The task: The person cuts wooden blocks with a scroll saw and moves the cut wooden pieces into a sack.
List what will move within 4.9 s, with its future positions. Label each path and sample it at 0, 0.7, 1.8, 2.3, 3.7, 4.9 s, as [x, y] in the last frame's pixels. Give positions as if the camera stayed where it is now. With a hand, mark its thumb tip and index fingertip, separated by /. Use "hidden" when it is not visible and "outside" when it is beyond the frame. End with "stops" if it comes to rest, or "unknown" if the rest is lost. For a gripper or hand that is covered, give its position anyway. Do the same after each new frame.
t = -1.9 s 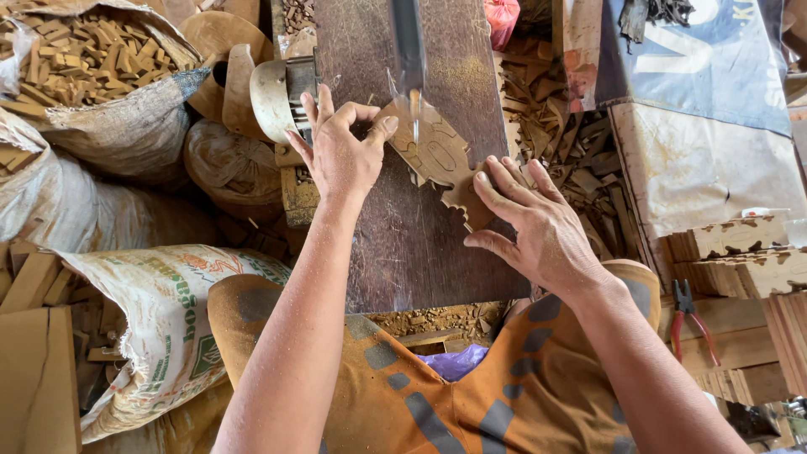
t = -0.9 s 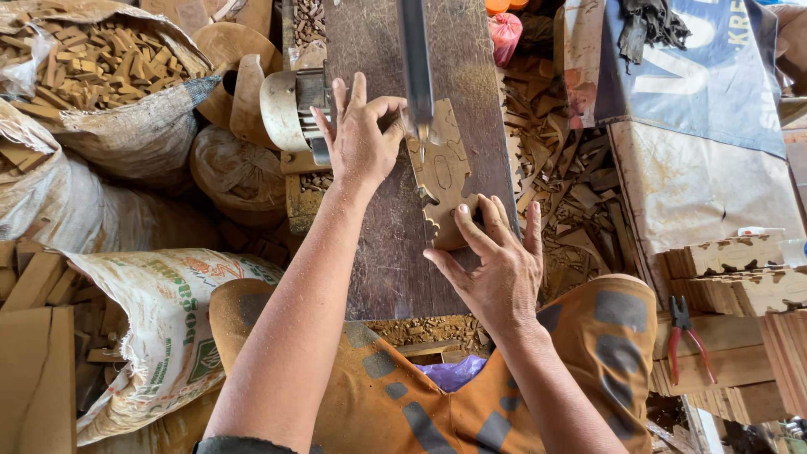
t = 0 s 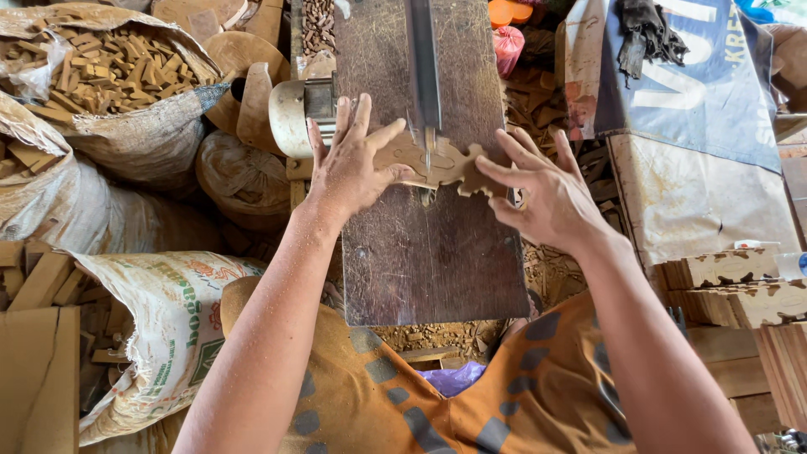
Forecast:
patterned wooden block: [448, 164] [433, 153] [535, 209] [449, 235] [435, 204] [438, 198]
left hand: [421, 169]/[398, 117] [406, 169]/[384, 134] [226, 366]/[226, 353] [315, 299]/[294, 259] [402, 236]/[375, 200] [399, 239]/[377, 200]
right hand: [497, 203]/[477, 161] [496, 175]/[466, 143] [546, 271]/[534, 247] [516, 269]/[501, 227] [501, 231]/[484, 186] [505, 218]/[483, 170]

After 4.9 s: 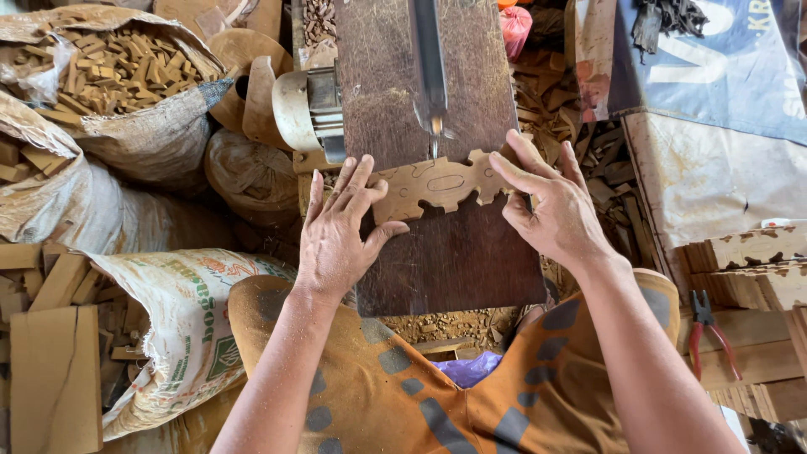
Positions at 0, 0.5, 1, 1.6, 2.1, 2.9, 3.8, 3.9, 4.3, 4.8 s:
patterned wooden block: [445, 183] [452, 174] [456, 160] [453, 158] [452, 157] [450, 158] [448, 153] [447, 151] [442, 143] [435, 146]
left hand: [407, 226]/[384, 188] [417, 246]/[412, 210] [448, 232]/[441, 220] [438, 224]/[443, 214] [432, 222]/[431, 210] [415, 213]/[418, 203] [433, 214]/[431, 203] [437, 213]/[433, 202] [451, 211]/[440, 203] [420, 186]/[424, 195]
right hand: [516, 201]/[492, 152] [517, 150]/[476, 116] [487, 122]/[441, 112] [470, 127]/[439, 114] [462, 134]/[448, 106] [465, 163]/[469, 106] [457, 149]/[445, 88] [455, 146]/[444, 90] [463, 155]/[458, 138] [433, 202]/[450, 179]

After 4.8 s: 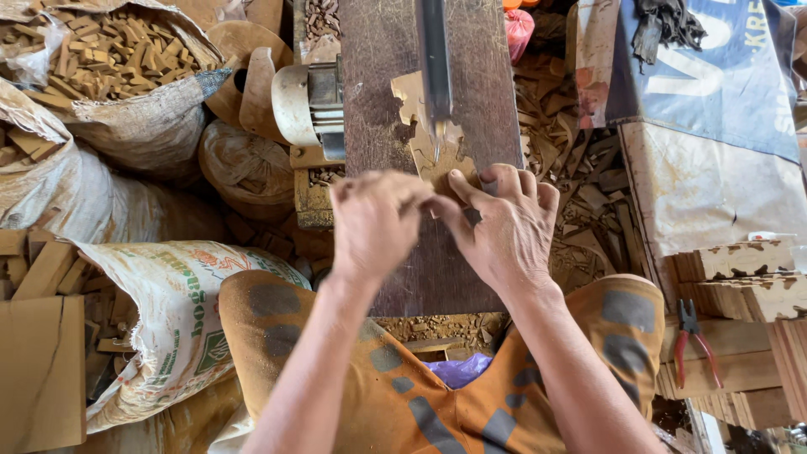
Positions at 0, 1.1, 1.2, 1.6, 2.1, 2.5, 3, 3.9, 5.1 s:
patterned wooden block: [438, 146] [411, 145] [409, 149] [402, 160] [403, 169] [404, 173] [404, 171] [419, 142] [426, 127]
left hand: [421, 185]/[425, 195] [378, 160]/[373, 158] [380, 173]/[371, 167] [386, 193]/[374, 185] [401, 211]/[383, 204] [409, 217]/[391, 212] [407, 213]/[390, 208] [389, 152]/[386, 148] [419, 144]/[392, 113]
right hand: [433, 203]/[452, 180] [476, 190]/[449, 152] [479, 184]/[448, 148] [481, 165]/[441, 135] [484, 152]/[435, 134] [476, 147]/[429, 135] [465, 150]/[426, 132] [463, 193]/[460, 146] [462, 173]/[466, 135]

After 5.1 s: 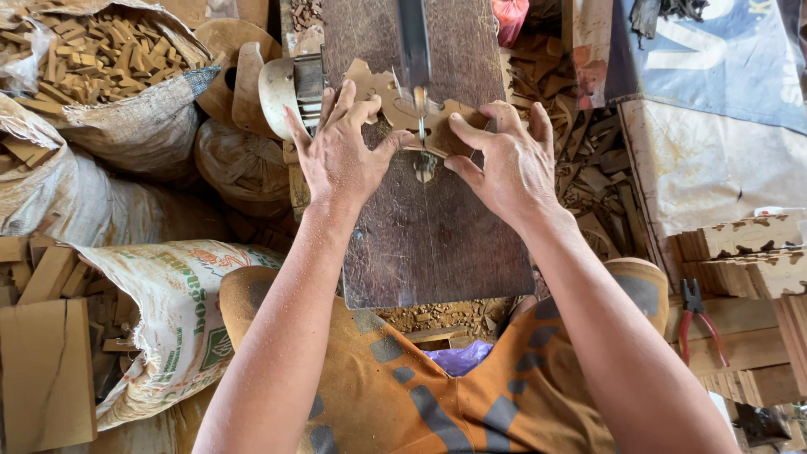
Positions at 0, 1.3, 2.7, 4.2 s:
patterned wooden block: [414, 116] [388, 248] [439, 289] [362, 187]
left hand: [406, 134]/[379, 104] [413, 275]/[391, 213] [449, 268]/[424, 212] [381, 211]/[347, 166]
right hand: [452, 161]/[454, 122] [489, 159]/[482, 150] [343, 331]/[340, 326] [437, 209]/[437, 166]

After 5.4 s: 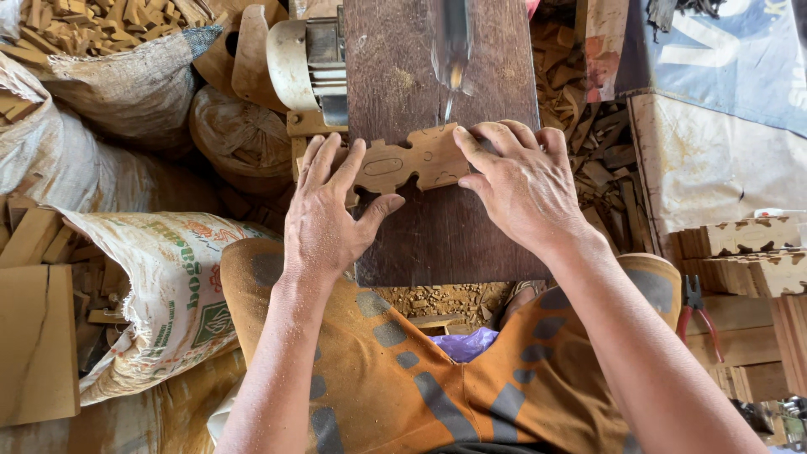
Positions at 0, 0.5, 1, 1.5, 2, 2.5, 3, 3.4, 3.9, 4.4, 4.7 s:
patterned wooden block: [385, 166] [407, 189] [442, 197] [467, 195] [474, 190] [474, 184] [482, 187] [496, 174] [502, 147] [491, 108] [482, 108]
left hand: [404, 195]/[362, 145] [366, 266]/[364, 180] [432, 286]/[415, 210] [491, 285]/[455, 217] [512, 270]/[469, 213] [508, 264]/[469, 207] [527, 254]/[479, 197] [522, 240]/[493, 196] [437, 123]/[439, 116] [435, 125]/[430, 130] [430, 126]/[429, 136]
right hand: [466, 179]/[459, 136] [513, 167]/[460, 123] [508, 151]/[460, 116] [498, 147]/[459, 109] [501, 144]/[453, 99] [500, 135]/[452, 91] [433, 183]/[450, 78] [442, 177]/[442, 80] [469, 175]/[427, 80] [476, 143]/[477, 79] [476, 138]/[469, 77]

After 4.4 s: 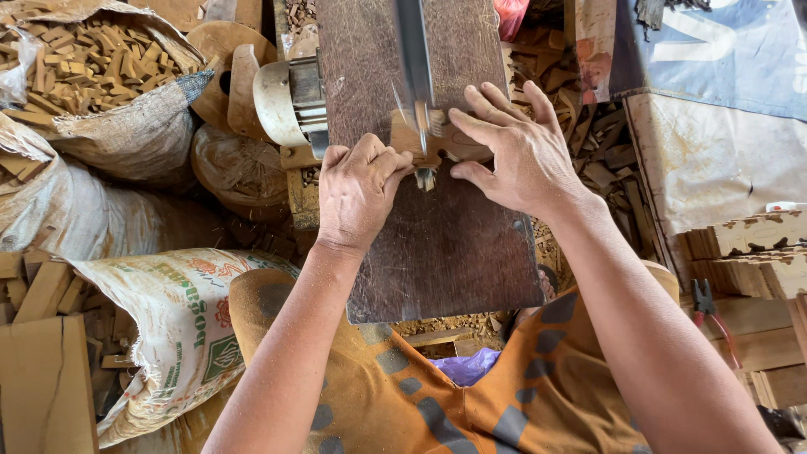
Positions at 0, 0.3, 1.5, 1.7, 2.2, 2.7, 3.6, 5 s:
patterned wooden block: [467, 139] [458, 139] [468, 227] [465, 220] [464, 197] [460, 188] [468, 174] [458, 120]
left hand: [413, 160]/[408, 164] [408, 161]/[408, 170] [221, 398]/[223, 373] [315, 285]/[296, 251] [431, 239]/[397, 173] [429, 229]/[395, 167] [441, 224]/[396, 166] [424, 193]/[422, 190]
right hand: [456, 172]/[452, 111] [456, 167]/[444, 109] [477, 257]/[479, 220] [476, 251]/[471, 210] [460, 228]/[456, 175] [458, 215]/[452, 164] [434, 212]/[451, 151] [436, 205]/[423, 120]

